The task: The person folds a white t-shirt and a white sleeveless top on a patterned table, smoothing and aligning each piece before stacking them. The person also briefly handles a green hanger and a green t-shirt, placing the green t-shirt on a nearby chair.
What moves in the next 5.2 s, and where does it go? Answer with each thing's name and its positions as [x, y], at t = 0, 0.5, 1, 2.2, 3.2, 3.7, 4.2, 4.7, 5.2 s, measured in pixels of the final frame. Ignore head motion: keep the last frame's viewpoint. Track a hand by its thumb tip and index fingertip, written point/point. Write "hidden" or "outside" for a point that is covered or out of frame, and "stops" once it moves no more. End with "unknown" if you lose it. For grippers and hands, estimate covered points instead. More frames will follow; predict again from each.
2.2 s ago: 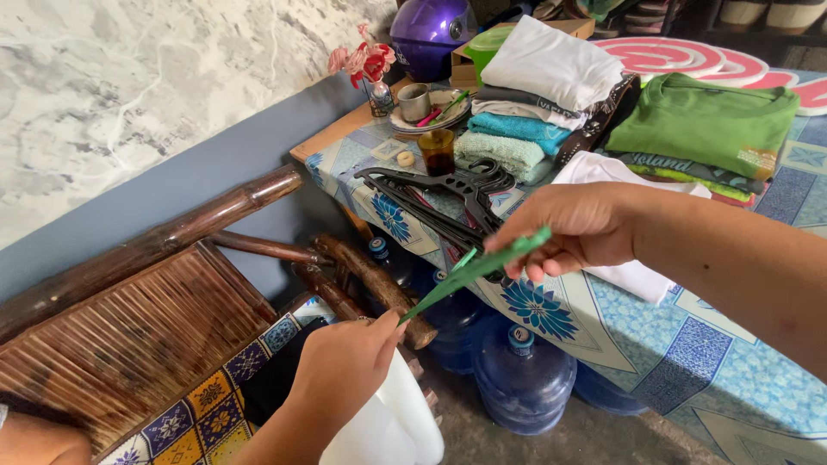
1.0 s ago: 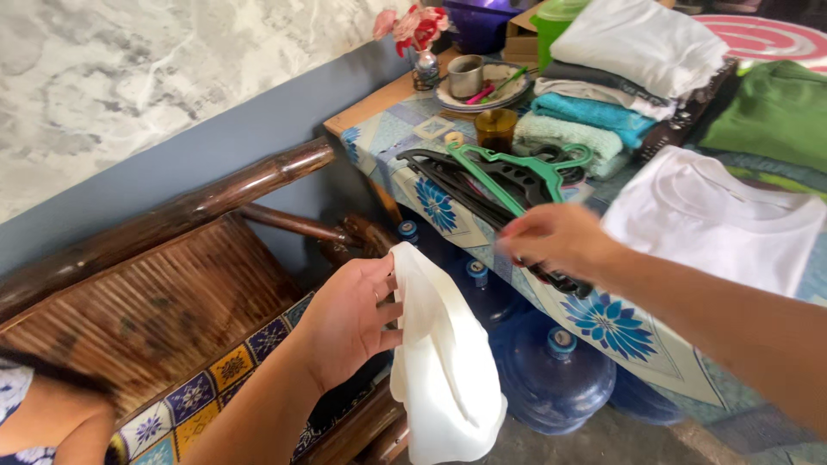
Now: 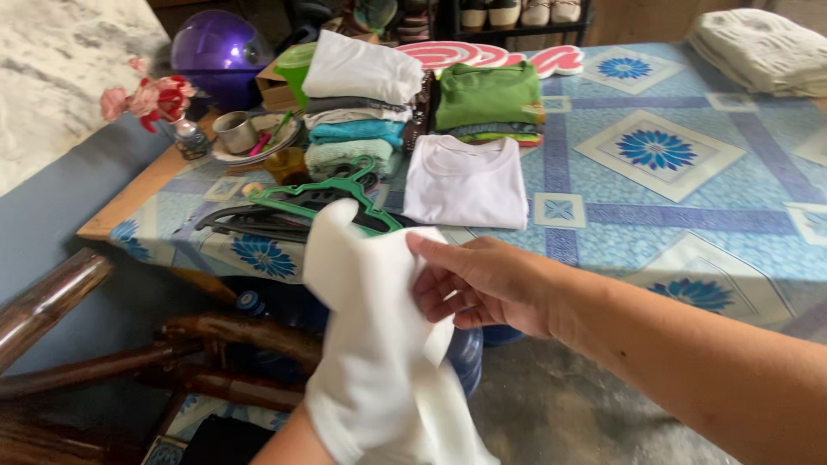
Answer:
white ribbed buttoned top: [381, 342] [530, 321] outside outside [813, 281] [806, 307] outside outside outside
left hand: [415, 288]/[422, 268] [576, 207]/[573, 191] [735, 321]/[761, 290] [724, 76]/[681, 58] [537, 123]/[522, 112] [550, 110]/[539, 116] [565, 95]/[558, 95] [586, 70]/[577, 60] [587, 57]/[582, 43]
right hand: [420, 249]/[415, 290] [584, 303]/[561, 295] outside/[802, 195] outside outside outside outside outside outside

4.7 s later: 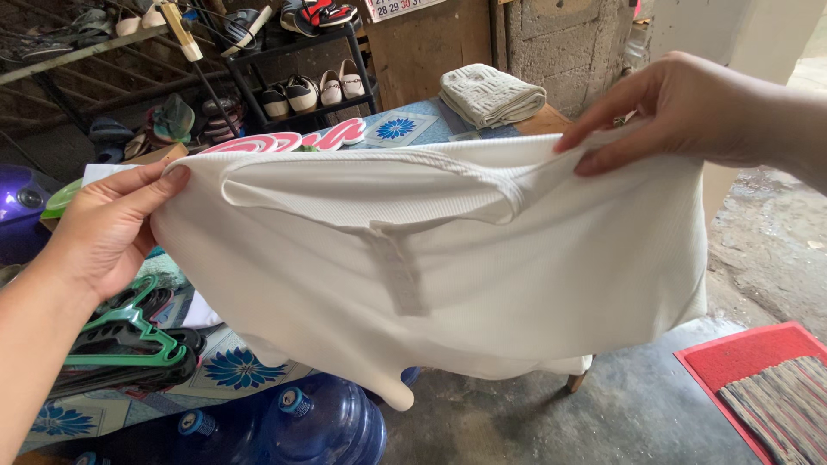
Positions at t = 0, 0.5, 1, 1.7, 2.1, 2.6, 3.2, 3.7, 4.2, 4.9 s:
white ribbed buttoned top: [426, 271] [411, 275] [466, 285] [479, 323] [429, 337] [328, 263] [327, 307] [409, 276] [449, 282] [439, 216]
left hand: [173, 175]/[185, 163] [162, 167]/[173, 153] [266, 240]/[269, 247] [397, 219]/[392, 242] [325, 126]/[346, 148] [106, 78]/[148, 92] [40, 128]/[84, 147] [112, 220]/[141, 227] [155, 239]/[182, 236] [228, 159]/[227, 161]
right hand: [587, 166]/[584, 147] [595, 134]/[611, 129] [525, 122]/[507, 143] [601, 260]/[595, 253] [570, 334]/[530, 334] [578, 286]/[570, 299] [582, 256]/[562, 254] [644, 155]/[629, 163] [714, 135]/[679, 127] [605, 81]/[604, 83]

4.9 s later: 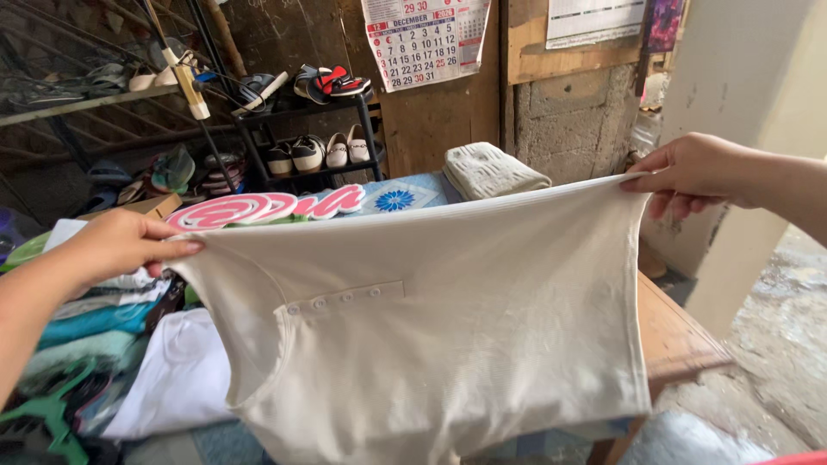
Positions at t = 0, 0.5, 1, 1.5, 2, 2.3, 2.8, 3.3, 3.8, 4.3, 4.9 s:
white ribbed buttoned top: [433, 316] [378, 99] [439, 279] [448, 316] [445, 310] [439, 314] [449, 326] [440, 329] [440, 314] [444, 320] [454, 325]
left hand: [193, 247]/[194, 246] [187, 44]/[185, 28] [270, 354]/[282, 342] [279, 389]/[283, 379] [285, 400]/[274, 407] [258, 418]/[257, 434] [271, 419]/[255, 405] [349, 304]/[338, 301] [325, 332]/[337, 324] [342, 349]/[335, 332] [342, 278]/[335, 261]
right hand: [630, 189]/[629, 188] [611, 18]/[603, 14] [607, 294]/[593, 280] [627, 314]/[627, 306] [617, 322]/[629, 325] [623, 320]/[630, 326] [611, 315]/[631, 303] [431, 281]/[437, 273] [413, 315]/[407, 310] [445, 319]/[448, 305] [551, 257]/[549, 248]

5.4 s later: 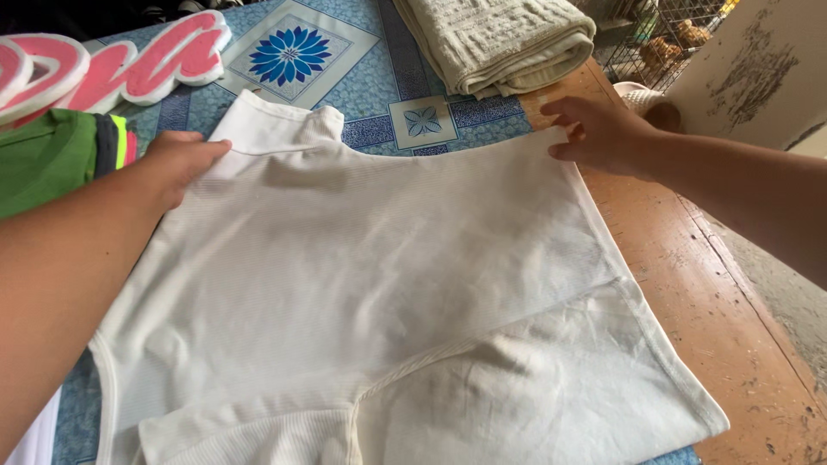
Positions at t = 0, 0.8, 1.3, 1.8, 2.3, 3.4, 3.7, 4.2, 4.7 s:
white ribbed buttoned top: [388, 297] [434, 340] [416, 376] [425, 367] [445, 345] [438, 300] [433, 300] [432, 308] [429, 310]
left hand: [232, 147]/[219, 149] outside/[182, 450] [135, 314]/[140, 313] [128, 390]/[127, 366] outside/[220, 454] [191, 360]/[181, 325] outside outside outside
right hand: [555, 157]/[550, 116] [680, 266]/[674, 255] [626, 250]/[647, 251] [629, 299]/[633, 252] [644, 285]/[639, 269] [639, 247]/[636, 225] [668, 301]/[674, 279] [682, 351]/[695, 341] [695, 354]/[700, 335]

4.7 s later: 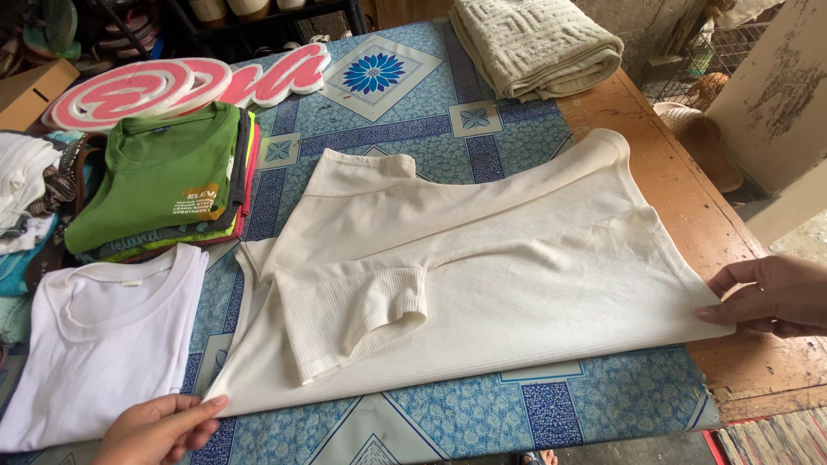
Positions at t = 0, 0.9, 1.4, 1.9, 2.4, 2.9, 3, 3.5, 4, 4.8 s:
white ribbed buttoned top: [465, 278] [460, 292] [466, 300] [478, 284] [471, 285] [489, 287] [489, 287] [482, 296] [465, 295] [458, 290]
left hand: [218, 397]/[210, 415] [315, 164]/[316, 170] [276, 360]/[296, 347] [308, 375]/[313, 363] [298, 293]/[302, 304] [295, 305]/[289, 312] [298, 310]/[291, 314] [372, 314]/[361, 270] [406, 332]/[387, 270] [465, 328]/[458, 275]
right hand: [707, 315]/[717, 304] [612, 154]/[617, 123] [673, 268]/[665, 251] [425, 413]/[400, 341] [399, 274]/[407, 266] [408, 279]/[424, 285] [408, 276]/[423, 275] [444, 317]/[424, 271] [656, 261]/[692, 246] [639, 271]/[678, 266]

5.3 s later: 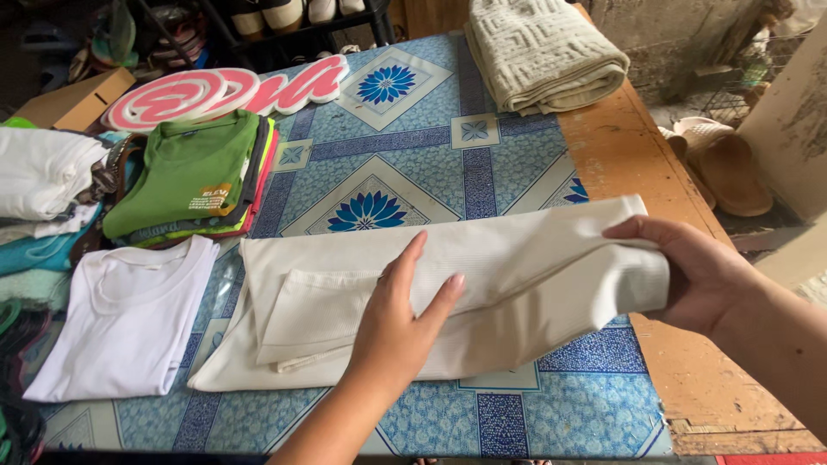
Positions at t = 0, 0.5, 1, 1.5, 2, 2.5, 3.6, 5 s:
white ribbed buttoned top: [433, 297] [329, 292] [268, 312] [243, 313] [287, 314] [277, 307] [350, 268] [328, 268]
folded white t-shirt: [127, 319] [127, 319] [127, 319] [127, 319] [127, 319] [127, 319] [127, 319] [98, 317]
left hand: [460, 277]/[425, 234] [309, 232]/[335, 235] [224, 280]/[244, 272] [217, 289]/[200, 246] [286, 310]/[279, 263] [283, 327]/[274, 287] [290, 325]/[282, 353] [48, 306]/[84, 314]
right hand: [611, 230]/[599, 241] [346, 273]/[342, 231] [342, 327]/[359, 270] [357, 310]/[384, 271] [325, 294]/[370, 242] [330, 287]/[358, 276] [428, 324]/[460, 310] [254, 324]/[271, 323]

